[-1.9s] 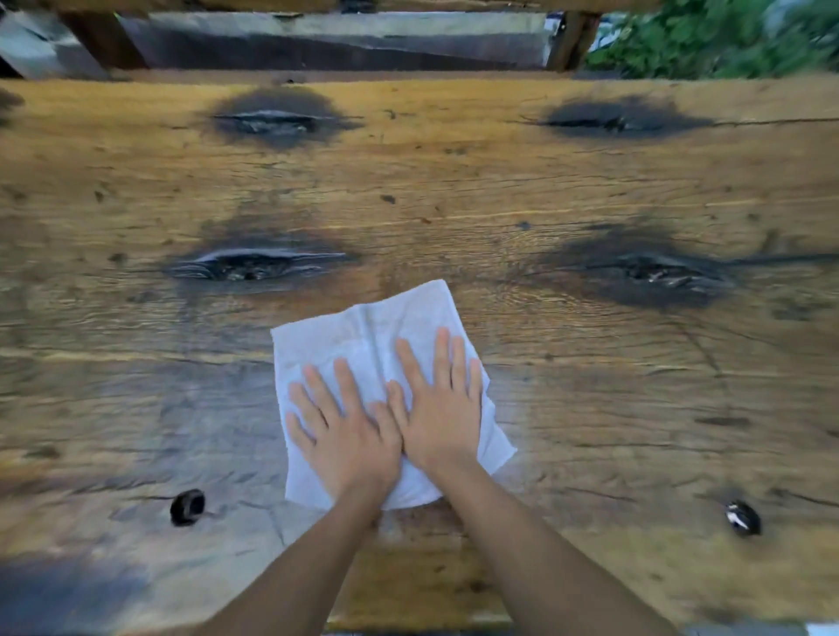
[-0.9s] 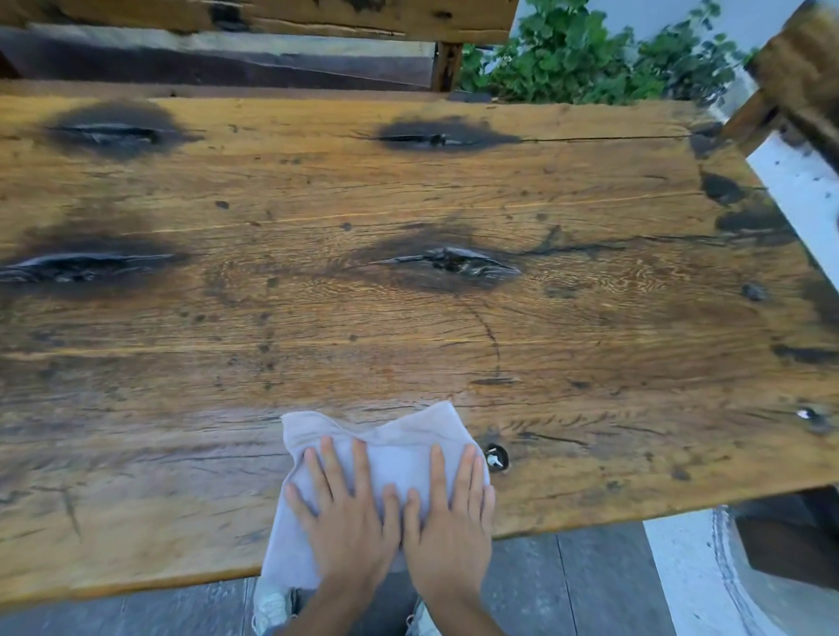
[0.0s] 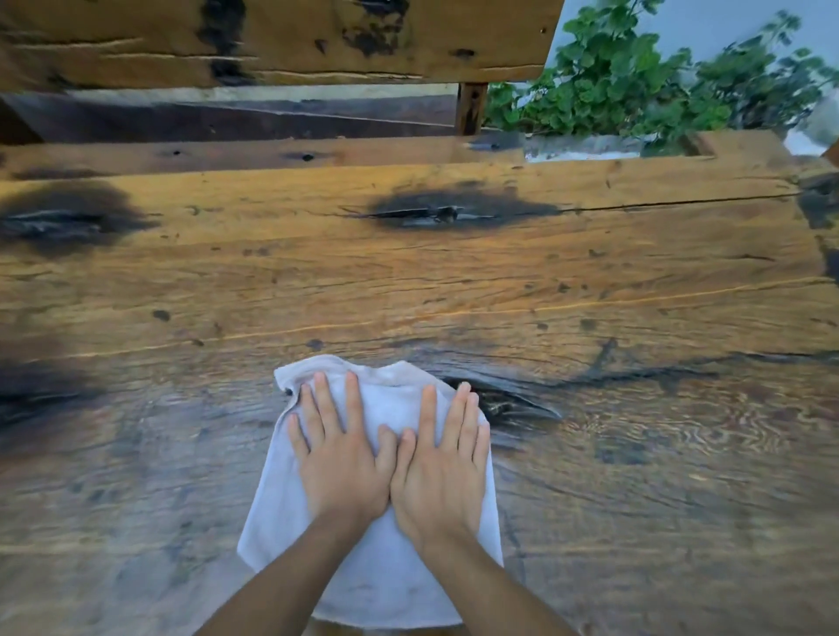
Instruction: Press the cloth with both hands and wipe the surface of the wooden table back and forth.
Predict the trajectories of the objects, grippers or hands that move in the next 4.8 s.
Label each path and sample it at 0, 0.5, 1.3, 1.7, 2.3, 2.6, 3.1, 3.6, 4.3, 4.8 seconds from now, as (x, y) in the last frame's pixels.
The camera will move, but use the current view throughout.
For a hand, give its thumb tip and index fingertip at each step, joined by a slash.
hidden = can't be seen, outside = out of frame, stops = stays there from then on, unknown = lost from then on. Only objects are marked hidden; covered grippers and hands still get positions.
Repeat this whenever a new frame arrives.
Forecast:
white cloth: (380, 488) (389, 298) (404, 204) (410, 227) (434, 333) (463, 440) outside outside (668, 633) (612, 408)
left hand: (388, 425)/(347, 379) (399, 247)/(360, 218) (408, 160)/(377, 150) (412, 206)/(383, 181) (438, 335)/(405, 294) (471, 448)/(429, 397) outside outside (638, 535)/(600, 470) (593, 340)/(558, 301)
right hand: (414, 432)/(439, 387) (416, 248)/(430, 215) (429, 149)/(448, 113) (431, 200)/(447, 166) (459, 332)/(470, 293) (491, 446)/(506, 395) outside outside (678, 536)/(688, 479) (607, 336)/(628, 297)

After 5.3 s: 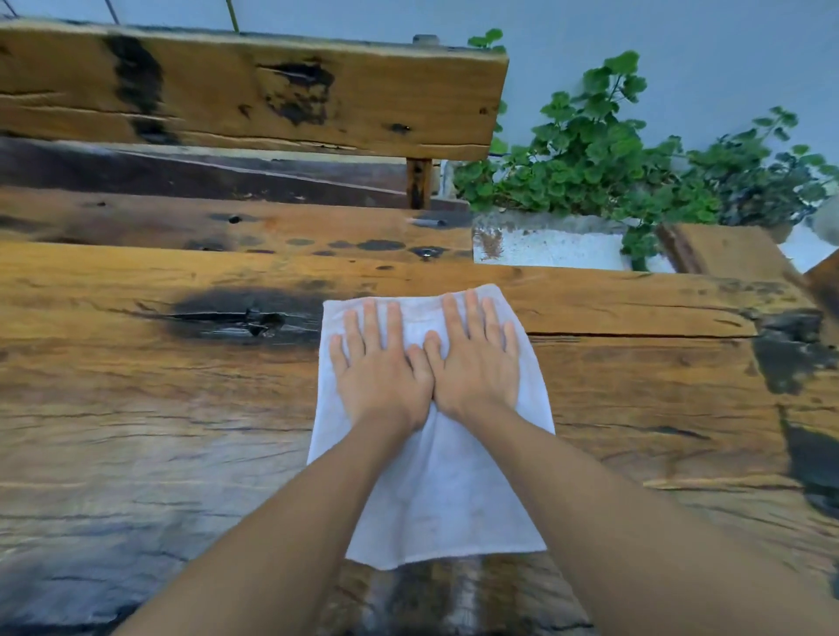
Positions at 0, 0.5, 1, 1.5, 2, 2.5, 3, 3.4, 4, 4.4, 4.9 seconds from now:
white cloth: (427, 422) (449, 356) (467, 394) outside outside outside outside outside (625, 429) (614, 357) (620, 350)
left hand: (408, 341)/(386, 301) (431, 282)/(409, 251) (460, 361)/(442, 318) outside/(503, 615) outside outside outside (653, 627)/(621, 542) (610, 353)/(579, 308) (603, 282)/(579, 251) (610, 299)/(590, 264)
right hand: (436, 333)/(456, 294) (452, 274)/(458, 250) (479, 356)/(481, 316) outside/(560, 606) outside outside outside (697, 626)/(722, 556) (632, 347)/(640, 308) (625, 282)/(628, 254) (627, 296)/(631, 266)

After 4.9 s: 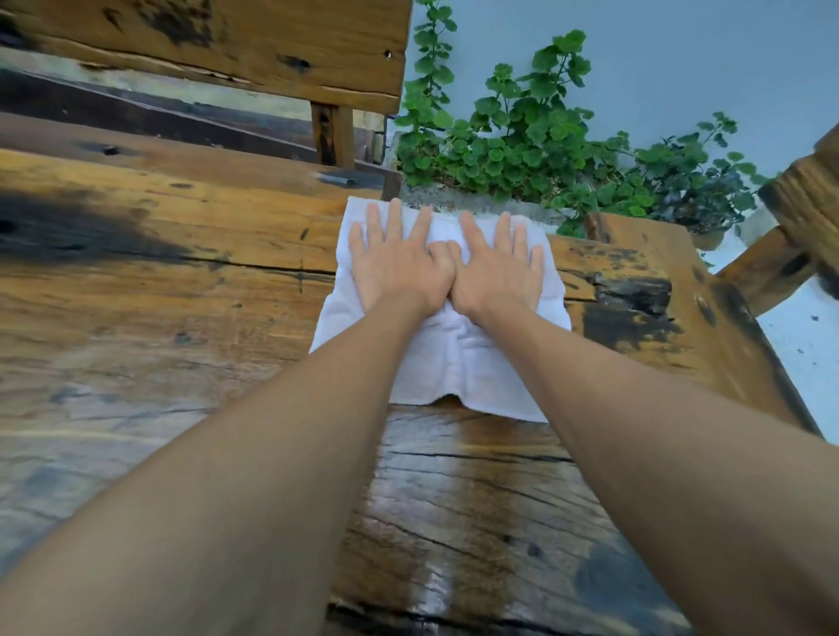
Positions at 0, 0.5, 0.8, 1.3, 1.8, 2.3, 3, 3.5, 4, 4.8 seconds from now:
white cloth: (448, 304) (477, 503) outside hidden hidden outside (589, 388) (575, 328) (587, 319) outside
left hand: (431, 241)/(422, 204) (491, 476)/(456, 396) outside unknown
right hand: (454, 241)/(471, 212) (487, 468)/(507, 397) outside unknown

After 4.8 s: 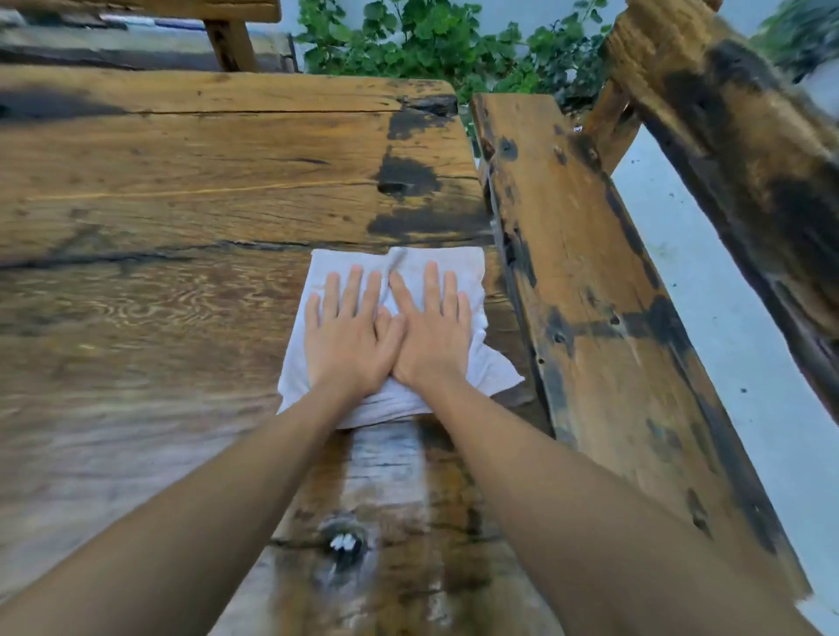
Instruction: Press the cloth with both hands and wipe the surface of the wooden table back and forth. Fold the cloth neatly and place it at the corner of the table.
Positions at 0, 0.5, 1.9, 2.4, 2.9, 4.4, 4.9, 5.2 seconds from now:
white cloth: (393, 334) (339, 523) (297, 590) (289, 598) (186, 393) (229, 431) (251, 418) (256, 419)
left hand: (392, 312)/(374, 272) (331, 500)/(312, 436) (164, 553)/(155, 535) (179, 531)/(181, 531) (8, 282)/outside (93, 405)/(100, 395) (129, 355)/(126, 364) (137, 354)/(131, 357)
right hand: (383, 306)/(398, 267) (337, 483)/(354, 419) (415, 468)/(446, 452) (413, 469)/(418, 455) (413, 244)/(431, 253) (383, 392)/(383, 391) (391, 340)/(385, 344) (385, 347)/(397, 345)

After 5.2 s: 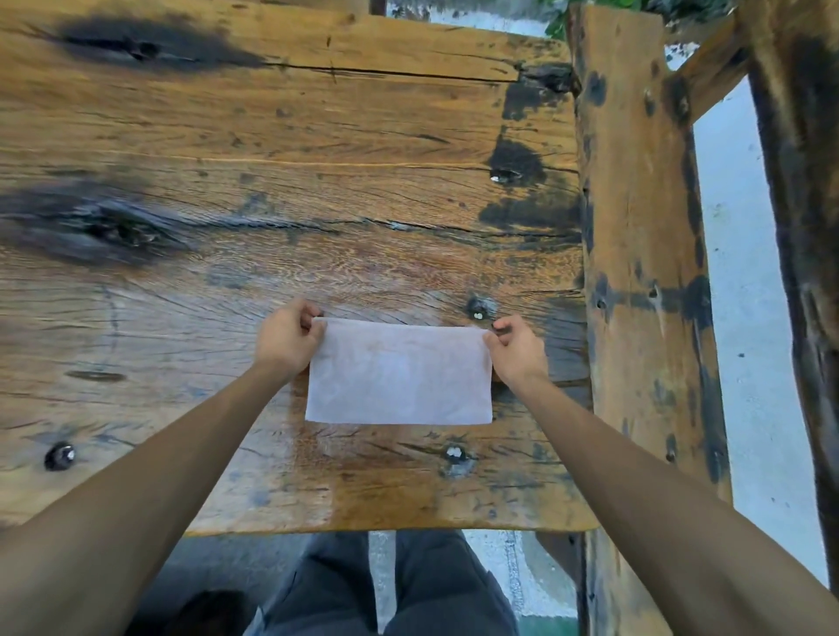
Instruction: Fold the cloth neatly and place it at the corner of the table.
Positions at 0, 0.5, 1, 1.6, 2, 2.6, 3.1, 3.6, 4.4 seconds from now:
white cloth: (400, 372) (401, 374) (376, 374) (357, 372) (360, 372) (353, 373) (358, 372) (354, 373) (235, 422)
left hand: (321, 320)/(313, 319) (353, 374)/(333, 368) (453, 317)/(457, 348) (343, 350)/(332, 340) (340, 347)/(330, 336) (301, 353)/(298, 344) (349, 363)/(348, 326) (321, 379)/(300, 367) (202, 427)/(219, 415)
right hand: (489, 330)/(495, 328) (468, 401)/(481, 403) (424, 384)/(443, 342) (321, 418)/(326, 385) (322, 419)/(324, 399) (314, 428)/(315, 415) (378, 364)/(389, 327) (376, 375)/(399, 358) (253, 388)/(244, 373)

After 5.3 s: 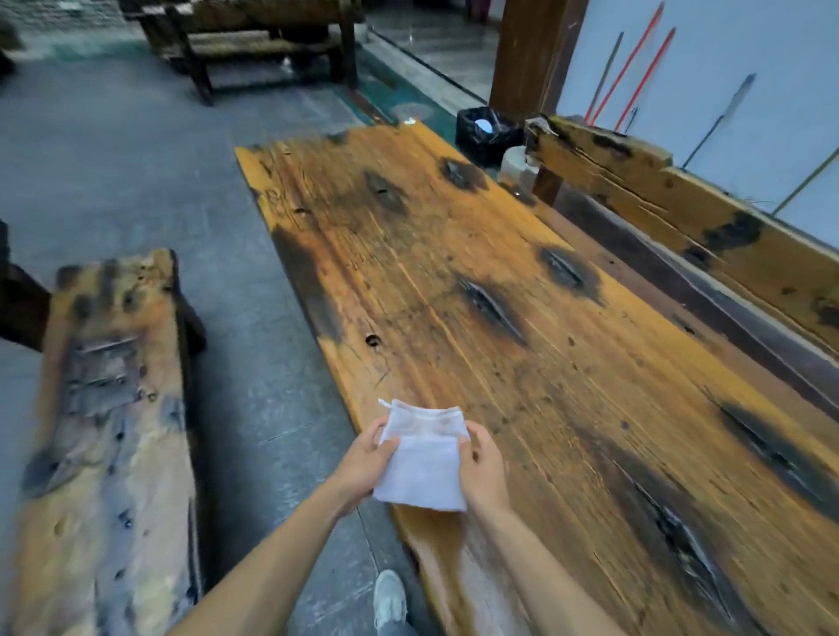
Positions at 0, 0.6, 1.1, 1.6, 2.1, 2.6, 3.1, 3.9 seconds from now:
white cloth: (423, 458) (322, 339) (257, 242) (245, 197) (235, 162) (239, 144) (259, 146) (259, 151)
left hand: (397, 438)/(406, 425) (294, 323)/(300, 329) (230, 225)/(236, 234) (225, 185)/(230, 191) (221, 153)/(224, 158) (233, 131)/(236, 137) (259, 136)/(262, 141) (261, 145)/(276, 146)
right hand: (463, 441)/(453, 432) (353, 318)/(348, 318) (284, 224)/(285, 228) (266, 186)/(265, 187) (254, 153)/(253, 152) (257, 139)/(261, 143) (274, 143)/(275, 149) (266, 152)/(283, 152)

